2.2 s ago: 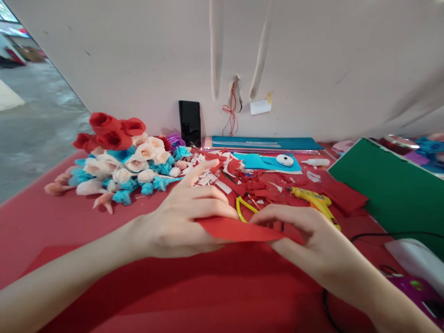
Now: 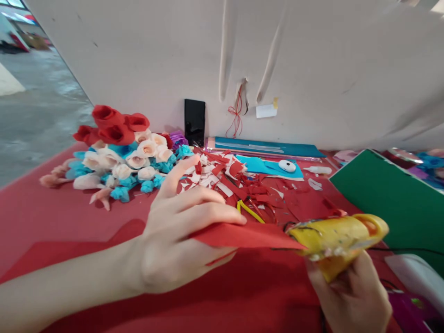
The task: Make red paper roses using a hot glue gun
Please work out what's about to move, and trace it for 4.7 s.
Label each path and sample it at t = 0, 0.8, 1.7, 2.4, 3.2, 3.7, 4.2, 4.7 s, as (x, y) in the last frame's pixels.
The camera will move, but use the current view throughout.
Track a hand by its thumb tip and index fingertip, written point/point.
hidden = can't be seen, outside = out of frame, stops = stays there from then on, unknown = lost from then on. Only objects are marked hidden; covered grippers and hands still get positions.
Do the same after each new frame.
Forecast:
yellow hot glue gun: (338, 239) (340, 236) hidden (344, 238) (348, 239) (350, 238) (356, 238) (361, 239)
left hand: (239, 236)/(234, 244) (237, 231)/(234, 241) (241, 235)/(243, 237) (240, 233)/(246, 237) (241, 235)/(245, 238) (241, 237)/(241, 242) stops

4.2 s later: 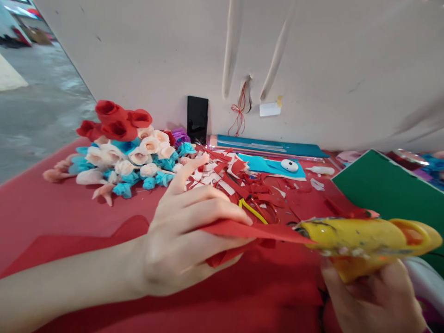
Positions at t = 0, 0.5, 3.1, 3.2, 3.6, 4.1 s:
red paper rose on a wire stem: (248, 232) (246, 230) (264, 248) (263, 248) (262, 252) (245, 236)
yellow hot glue gun: (362, 240) (368, 242) (332, 221) stops
left hand: (251, 235)/(248, 241) (248, 234)/(249, 240) (251, 258)/(266, 260) (250, 260)/(267, 261) (248, 256)/(263, 271) (256, 248)/(264, 249)
right hand: (320, 252)/(349, 265) (320, 248)/(348, 254) (292, 274)/(281, 270) (294, 276)/(282, 270) (293, 272)/(287, 276) unknown

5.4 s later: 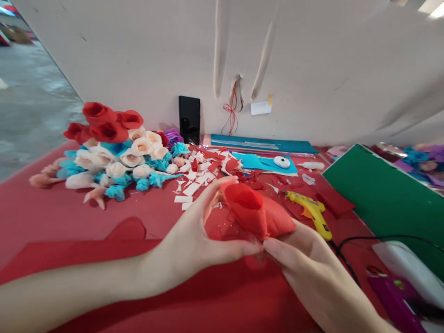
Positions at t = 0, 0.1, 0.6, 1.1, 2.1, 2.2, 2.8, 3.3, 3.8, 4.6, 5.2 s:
red paper rose on a wire stem: (255, 211) (255, 206) (255, 207) (256, 208) (251, 193) (250, 193) (255, 198) (248, 187) (229, 165) (231, 167) (236, 187)
left hand: (257, 245)/(245, 183) (258, 244)/(255, 197) (255, 239)/(253, 231) (253, 243)/(256, 236) (246, 216)/(247, 214) (246, 218)/(249, 215) (251, 231)/(254, 224) (240, 209)/(238, 213) (225, 179)/(218, 186) (227, 181)/(223, 189) (245, 215)/(242, 210)
right hand: (266, 240)/(253, 227) (266, 238)/(254, 227) (256, 240)/(248, 211) (260, 236)/(246, 218) (303, 239)/(304, 206) (286, 238)/(283, 222) (270, 234)/(264, 235) (323, 178)/(322, 189) (299, 173)/(295, 189) (277, 186)/(279, 192) (253, 223)/(249, 219)

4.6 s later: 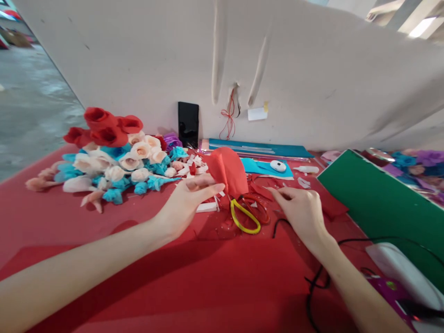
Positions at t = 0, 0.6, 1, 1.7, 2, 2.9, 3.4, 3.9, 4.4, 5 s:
red paper rose on a wire stem: (228, 171) (232, 191) (232, 204) (228, 204) (226, 200) (220, 217) (225, 213) (232, 214) (232, 243) (232, 238)
left hand: (224, 185)/(220, 192) (241, 217)/(238, 212) (246, 232)/(242, 223) (243, 235)/(235, 231) (236, 228)/(236, 229) (251, 244)/(245, 234) (249, 237)/(247, 235) (243, 240)/(251, 213) (240, 255)/(248, 248) (243, 249)/(250, 240)
right hand: (273, 189)/(274, 195) (249, 225)/(244, 221) (248, 231)/(246, 225) (247, 238)/(247, 240) (247, 232)/(244, 245) (245, 242)/(242, 252) (244, 241)/(242, 241) (254, 235)/(263, 252) (251, 262)/(270, 268) (252, 249)/(265, 263)

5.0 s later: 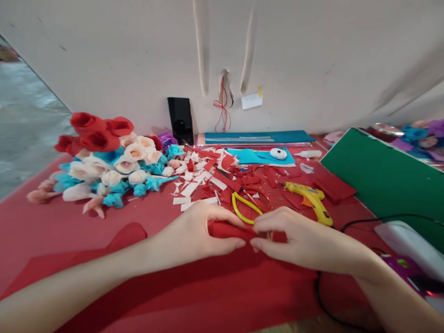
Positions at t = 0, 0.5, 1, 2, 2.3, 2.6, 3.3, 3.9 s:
red paper rose on a wire stem: (232, 231) (227, 215) (217, 196) (215, 196) (212, 194) (211, 189) (211, 184) (211, 192)
yellow hot glue gun: (312, 197) (312, 197) (315, 196) (304, 188) stops
left hand: (243, 242)/(251, 232) (238, 220)/(241, 214) (230, 201)/(229, 194) (228, 200)/(228, 192) (221, 197)/(224, 189) (219, 191)/(220, 183) (219, 184)/(218, 178) (221, 193)/(224, 185)
right hand: (254, 240)/(268, 253) (319, 188)/(319, 195) (313, 200)/(316, 205) (254, 199)/(252, 187) (277, 181)/(278, 182) (314, 156)/(316, 155) (271, 160)/(275, 168) (266, 174)/(267, 178)

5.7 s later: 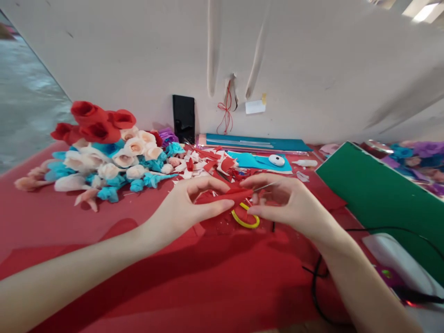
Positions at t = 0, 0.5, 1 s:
red paper rose on a wire stem: (225, 197) (230, 205) (228, 202)
left hand: (231, 200)/(229, 196) (234, 212)/(240, 202) (231, 205)/(234, 200)
right hand: (247, 209)/(242, 186) (243, 207)/(241, 199) (270, 194)/(269, 193)

